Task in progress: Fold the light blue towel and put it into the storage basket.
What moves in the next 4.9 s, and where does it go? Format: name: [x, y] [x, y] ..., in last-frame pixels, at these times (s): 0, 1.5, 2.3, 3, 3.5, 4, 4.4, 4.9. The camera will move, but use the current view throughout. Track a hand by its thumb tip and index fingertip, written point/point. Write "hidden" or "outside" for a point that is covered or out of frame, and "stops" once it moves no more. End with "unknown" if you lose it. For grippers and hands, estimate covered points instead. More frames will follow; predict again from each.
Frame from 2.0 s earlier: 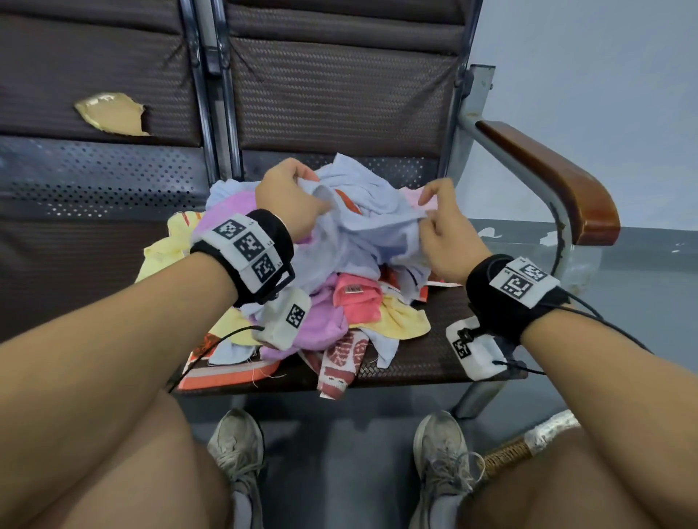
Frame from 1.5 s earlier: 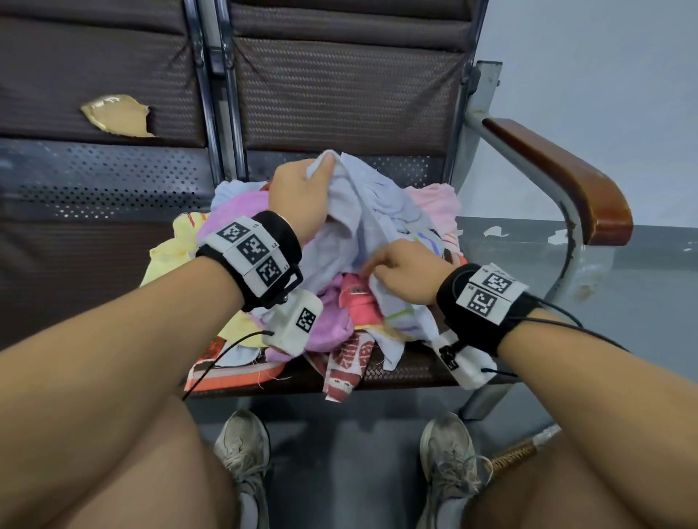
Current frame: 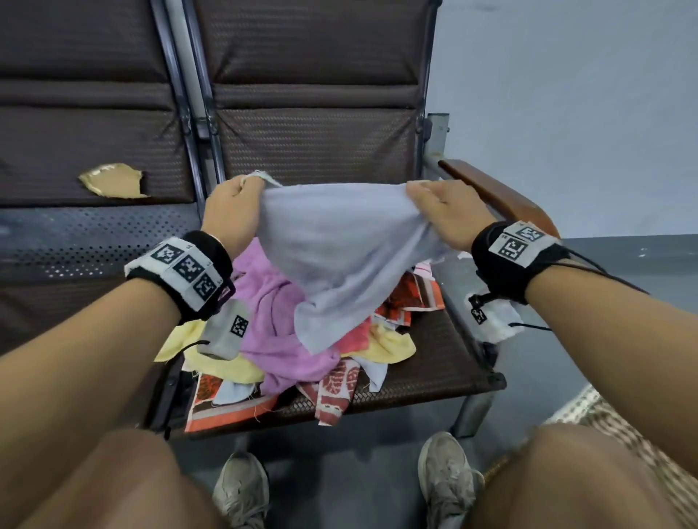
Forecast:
light blue towel: [340, 249] [354, 241] [377, 192] [365, 308] [357, 288] [356, 284] [357, 290] [355, 300]
left hand: [258, 182]/[267, 207] [376, 152]/[372, 183] [353, 107]/[350, 116] [338, 324]/[331, 325] [328, 249]/[321, 261] [327, 320]/[336, 288] [331, 286]/[316, 297] [322, 267]/[302, 303]
right hand: [411, 185]/[406, 207] [378, 171]/[370, 167] [418, 131]/[418, 139] [404, 322]/[397, 325] [386, 261]/[387, 268] [375, 328]/[373, 296] [390, 301]/[401, 309] [384, 294]/[390, 302]

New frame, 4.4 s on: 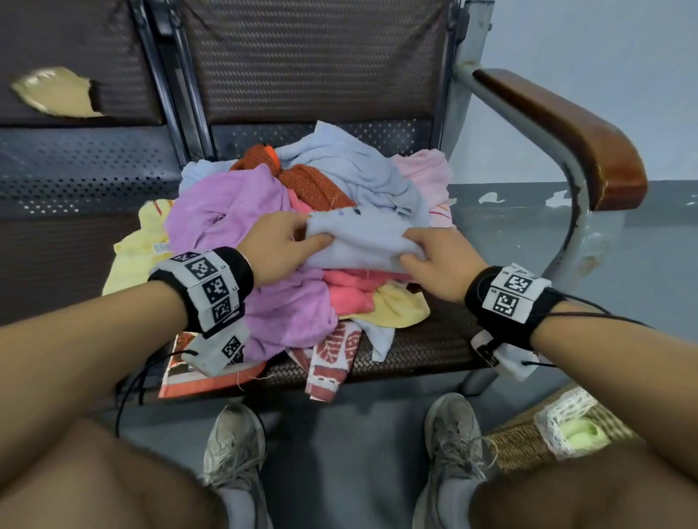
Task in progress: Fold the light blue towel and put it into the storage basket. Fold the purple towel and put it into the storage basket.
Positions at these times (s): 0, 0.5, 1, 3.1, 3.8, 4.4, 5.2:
light blue towel: [362, 240] [360, 251] [380, 246] outside hidden hidden hidden
purple towel: [234, 229] [234, 229] [234, 229] [234, 229] [234, 229] [234, 229] [299, 260]
left hand: [328, 234]/[310, 248] [318, 209]/[294, 254] [364, 214]/[349, 214] [682, 521]/[680, 527] [466, 273]/[470, 278] [331, 271]/[333, 251] [331, 176]/[329, 188]
right hand: [403, 254]/[416, 265] [395, 245]/[401, 255] [396, 254]/[406, 201] outside [512, 266]/[502, 271] [356, 270]/[356, 263] [321, 260]/[315, 262]

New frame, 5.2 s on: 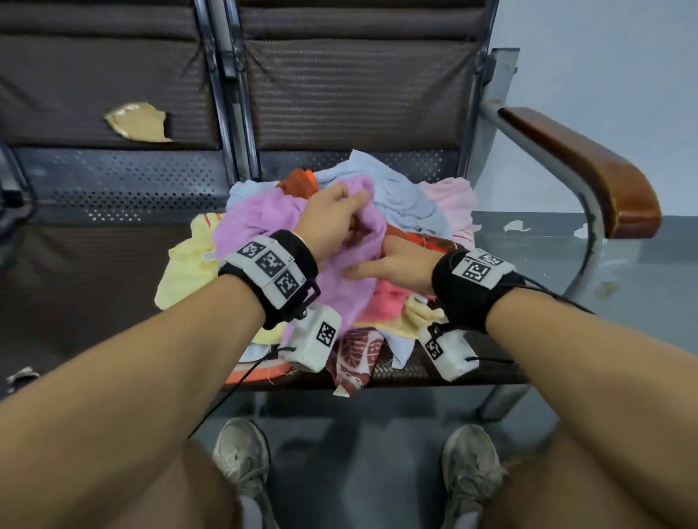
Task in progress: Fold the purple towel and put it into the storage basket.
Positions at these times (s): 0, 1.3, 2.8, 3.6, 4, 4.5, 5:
purple towel: [333, 267] [386, 245] [361, 250] [356, 242] [358, 249] [362, 258] [362, 264]
left hand: [364, 198]/[361, 208] [346, 207]/[330, 228] [353, 154]/[364, 163] [325, 155]/[328, 162] [312, 166]/[317, 167] [298, 181]/[314, 173] [277, 188]/[282, 187]
right hand: [350, 270]/[345, 271] [457, 232]/[449, 237] [372, 208]/[384, 243] [354, 205]/[374, 227] [420, 211]/[424, 232] [409, 251]/[429, 250] [439, 256]/[456, 273]

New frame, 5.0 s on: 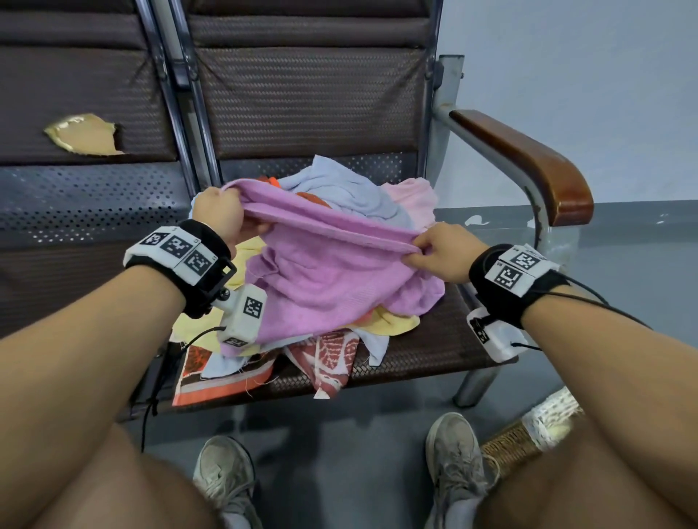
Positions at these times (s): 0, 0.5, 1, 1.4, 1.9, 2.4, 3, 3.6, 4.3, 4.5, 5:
purple towel: [333, 267] [344, 256] [339, 223] [336, 146] [340, 131] [362, 204] [395, 214] [370, 182] [351, 257] [349, 262] [345, 260]
left hand: [241, 197]/[247, 196] [257, 191]/[263, 179] [220, 114]/[228, 154] [203, 14]/[198, 63] outside/[200, 46] [370, 50]/[384, 105] [342, 85]/[327, 120] [320, 174]/[330, 181] [307, 218]/[306, 232] [309, 208]/[296, 207] [307, 282]/[318, 262]
right hand: [405, 254]/[422, 269] [424, 197]/[445, 226] [433, 158]/[436, 174] [488, 61]/[486, 77] [456, 25]/[474, 80] [396, 105]/[379, 112] [411, 143]/[424, 142] [415, 184]/[416, 190] [381, 232]/[382, 234] [382, 229]/[390, 213] [378, 304]/[370, 272]

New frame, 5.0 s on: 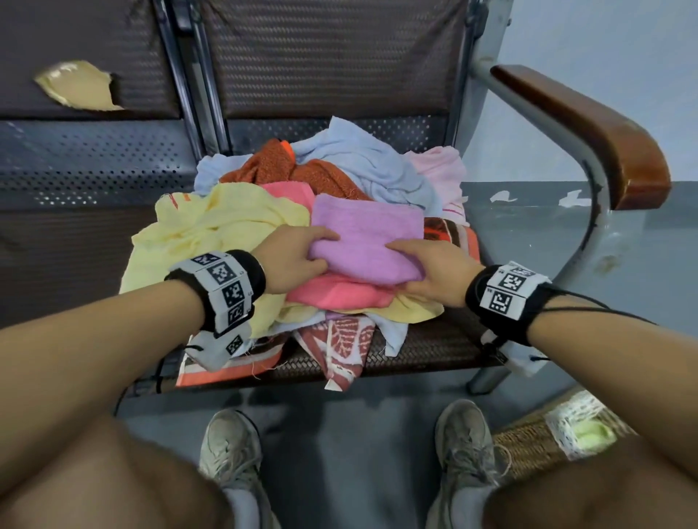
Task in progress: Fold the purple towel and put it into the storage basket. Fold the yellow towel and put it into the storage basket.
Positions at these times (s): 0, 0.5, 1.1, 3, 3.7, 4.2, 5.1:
purple towel: [366, 240] [369, 254] [386, 250] [614, 447] [683, 481] hidden hidden
yellow towel: [202, 238] [202, 238] [202, 238] [202, 238] [202, 238] [202, 238] [219, 238]
coral pink towel: [338, 292] [338, 292] [338, 292] [338, 292] [338, 292] [334, 298] [425, 274]
left hand: [321, 262]/[334, 240] [325, 207]/[304, 226] [363, 220]/[340, 230] [603, 419]/[584, 413] [526, 284]/[526, 279] [316, 288]/[315, 257] [307, 240]/[311, 226]
right hand: [398, 289]/[391, 252] [410, 243]/[421, 257] [411, 257]/[424, 274] [604, 435]/[589, 451] [558, 285]/[548, 286] [349, 280]/[356, 254] [457, 197]/[449, 206]

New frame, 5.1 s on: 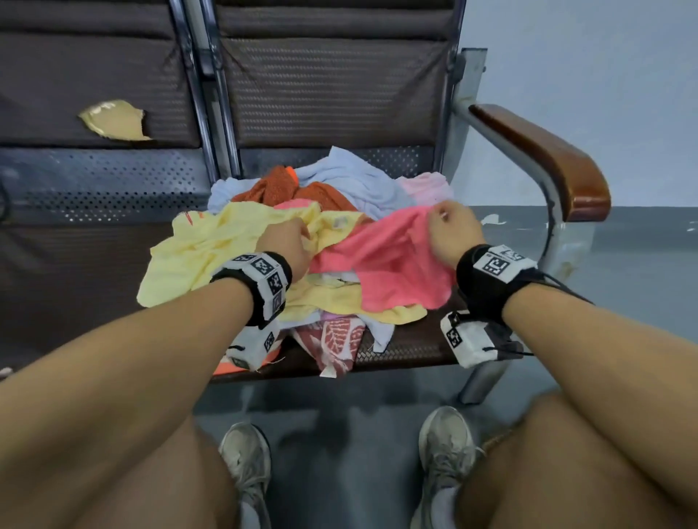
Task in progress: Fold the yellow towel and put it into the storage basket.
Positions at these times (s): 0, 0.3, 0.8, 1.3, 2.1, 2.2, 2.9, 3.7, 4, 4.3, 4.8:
yellow towel: [229, 245] [326, 257] [373, 225] [330, 258] [326, 258] [331, 258] [337, 244] [328, 248] [330, 249] [334, 250] [343, 224]
coral pink towel: [390, 260] [335, 283] stops
left hand: [305, 248]/[309, 237] [371, 202]/[369, 186] [293, 209]/[291, 231] [321, 186]/[327, 199] [313, 196]/[310, 221] [295, 186]/[295, 213] [284, 182]/[296, 177] [250, 181]/[270, 165] [267, 182]/[274, 175] [251, 185]/[259, 185] [266, 166]/[262, 157]
right hand: [434, 212]/[429, 220] [348, 244]/[343, 226] [411, 203]/[442, 191] [341, 271]/[353, 265] [343, 220]/[368, 226] [370, 234]/[384, 237] [374, 263]/[352, 278] [370, 214]/[384, 231] [388, 231]/[405, 252] [394, 247]/[412, 259] [440, 173]/[437, 197]

